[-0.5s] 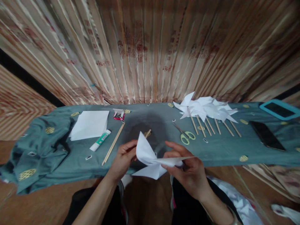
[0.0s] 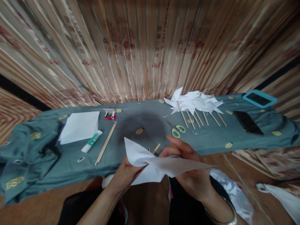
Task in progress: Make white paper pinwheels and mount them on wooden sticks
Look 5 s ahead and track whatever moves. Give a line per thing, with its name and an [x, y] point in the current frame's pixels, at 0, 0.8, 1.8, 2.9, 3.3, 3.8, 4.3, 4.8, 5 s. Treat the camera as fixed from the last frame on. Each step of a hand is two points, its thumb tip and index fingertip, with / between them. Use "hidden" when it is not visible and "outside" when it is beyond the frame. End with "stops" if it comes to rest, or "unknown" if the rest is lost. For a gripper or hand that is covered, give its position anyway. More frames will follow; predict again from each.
white paper pinwheel: [151, 164] [151, 169] [152, 169] [148, 152] [149, 151] [146, 153] stops
wooden stick: [155, 150] [156, 158] [155, 159] [130, 185] [132, 183] hidden hidden hidden hidden
left hand: [152, 163]/[150, 156] [151, 169]/[146, 170] [150, 170]/[145, 170] [148, 168]/[146, 162] [144, 163]/[145, 162] [147, 163]/[147, 157] [150, 159]/[148, 154] stops
right hand: [165, 160]/[167, 137] [165, 168]/[168, 143] [163, 167]/[165, 142] [149, 152]/[151, 149] [151, 152]/[152, 148] [148, 155]/[149, 152] [148, 155]/[150, 155] [147, 158]/[148, 155] [147, 159]/[148, 155]

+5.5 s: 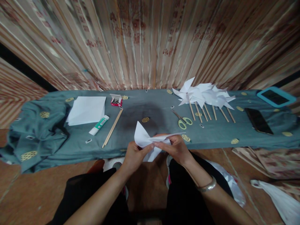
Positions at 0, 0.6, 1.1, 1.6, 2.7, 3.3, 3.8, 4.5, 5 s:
white paper pinwheel: [152, 141] [161, 135] [157, 135] [153, 133] [148, 138] stops
wooden stick: hidden [142, 160] [142, 163] hidden hidden [142, 167] [147, 164] stops
left hand: [157, 145]/[155, 142] [153, 151]/[154, 155] [149, 156]/[148, 164] [145, 152]/[147, 160] [142, 161]/[144, 167] [146, 157]/[148, 160] [150, 154]/[152, 153] [148, 154]/[151, 154] [148, 153]/[151, 156]
right hand: [154, 143]/[152, 140] [164, 136]/[163, 134] [159, 135]/[159, 133] [154, 133]/[155, 131] [148, 140]/[149, 134] [148, 137]/[148, 121] [148, 137]/[151, 115] stops

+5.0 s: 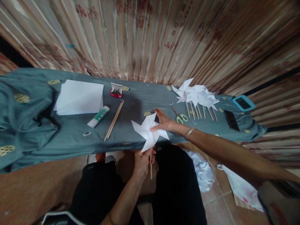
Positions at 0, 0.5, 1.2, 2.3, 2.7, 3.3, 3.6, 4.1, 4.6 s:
right hand: [150, 131]/[152, 111] [150, 132]/[152, 112] [150, 132]/[153, 111] [149, 132]/[153, 111] [149, 131]/[153, 111] [149, 132]/[153, 111] [149, 131]/[153, 111] [149, 131]/[154, 112] [151, 123]/[154, 108]

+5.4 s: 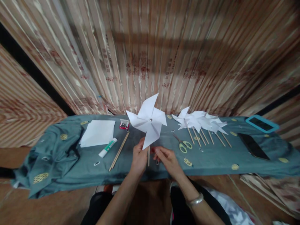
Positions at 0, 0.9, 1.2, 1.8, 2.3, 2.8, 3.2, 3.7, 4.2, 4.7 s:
white paper pinwheel: [150, 120] [151, 131] [153, 141] [159, 136] [160, 130] [156, 128] stops
wooden stick: [149, 149] hidden hidden [154, 142] [153, 148] [151, 144] [150, 143] [150, 148] [150, 146] [150, 145]
left hand: [153, 142]/[154, 140] [152, 148]/[151, 147] unknown
right hand: [154, 149]/[151, 152] [151, 151]/[147, 150] [169, 138]/[167, 137] [177, 135]/[178, 124] [175, 134]/[172, 131] [160, 145]/[158, 148] [177, 137]/[175, 136] [165, 141]/[165, 135] [161, 151]/[160, 150] [168, 140]/[168, 134]

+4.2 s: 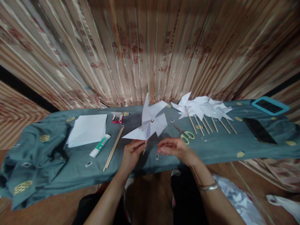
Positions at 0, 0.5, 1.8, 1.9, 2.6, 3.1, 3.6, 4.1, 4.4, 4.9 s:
white paper pinwheel: [152, 121] [153, 122] [157, 122] [157, 122] [154, 121] [156, 122] [155, 121] [157, 122] [158, 123] [155, 122]
wooden stick: [147, 141] [147, 140] [151, 143] [151, 144] [149, 142] [151, 141] [150, 140] [152, 142] [152, 143] [150, 151]
left hand: [147, 145]/[148, 142] [147, 146]/[149, 143] [151, 148]/[153, 144] [151, 148]/[152, 144] [150, 147]/[151, 144] [150, 148]/[152, 146] [150, 148]/[152, 145] [151, 149]/[153, 146] [151, 149]/[153, 145] [152, 148]/[153, 148]
right hand: [159, 149]/[159, 146] [168, 134]/[167, 127] [164, 133]/[167, 123] [164, 133]/[167, 124] [174, 134]/[175, 123] [162, 139]/[160, 132] [181, 133]/[179, 126] [172, 132]/[173, 125] [172, 132]/[172, 126] [161, 140]/[160, 134]

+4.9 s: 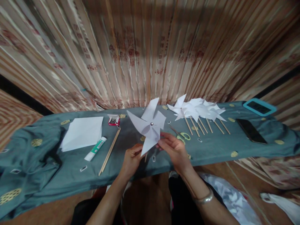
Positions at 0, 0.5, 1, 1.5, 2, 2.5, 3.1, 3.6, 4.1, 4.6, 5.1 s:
white paper pinwheel: [152, 124] [151, 124] [153, 124] [151, 123] [152, 124] [155, 126] [155, 125] [149, 124] [152, 119] [165, 102] [181, 105]
wooden stick: [147, 154] [147, 145] [149, 144] [147, 143] [148, 143] [150, 145] [150, 144] [145, 145] [149, 140] [164, 126] [185, 123]
left hand: [148, 151]/[150, 150] [148, 151]/[150, 148] [149, 152]/[151, 149] [147, 151]/[149, 148] [148, 152]/[150, 148] [150, 154]/[152, 151] [149, 153]/[151, 150] [145, 151]/[147, 148] [151, 148]/[153, 144] [157, 146]/[156, 140] [158, 149]/[158, 143]
right hand: [157, 142]/[157, 136] [173, 137]/[172, 130] [164, 136]/[163, 133] [159, 145]/[156, 146] [183, 129]/[183, 125] [181, 128]/[185, 121] [159, 140]/[160, 131] [142, 160]/[144, 146] [153, 145]/[151, 143] [163, 126]/[161, 127] [182, 119]/[182, 121]

